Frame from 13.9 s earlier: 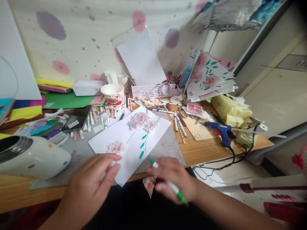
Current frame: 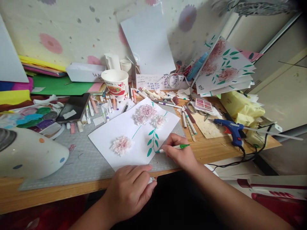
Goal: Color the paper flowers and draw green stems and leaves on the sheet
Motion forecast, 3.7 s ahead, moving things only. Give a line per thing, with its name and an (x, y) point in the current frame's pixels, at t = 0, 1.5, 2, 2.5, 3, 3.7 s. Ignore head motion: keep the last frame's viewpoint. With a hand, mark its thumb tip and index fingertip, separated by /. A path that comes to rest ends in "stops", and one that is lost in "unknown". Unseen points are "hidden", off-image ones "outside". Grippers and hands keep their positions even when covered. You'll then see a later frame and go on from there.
green marker with white barrel: (174, 148) (203, 114) (176, 108) (173, 104) (185, 111) (183, 116)
white sheet with paper flowers: (134, 135) (136, 129) (132, 131) (133, 130) (129, 134) (129, 136)
left hand: (151, 179)/(147, 185) (156, 151)/(149, 156) (162, 152)/(161, 149) (163, 145)/(160, 144) (163, 150)/(164, 148) (168, 150)/(165, 150)
right hand: (164, 147)/(170, 151) (201, 114)/(189, 109) (170, 109)/(170, 108) (169, 108)/(169, 103) (175, 110)/(177, 115) (175, 118)/(177, 119)

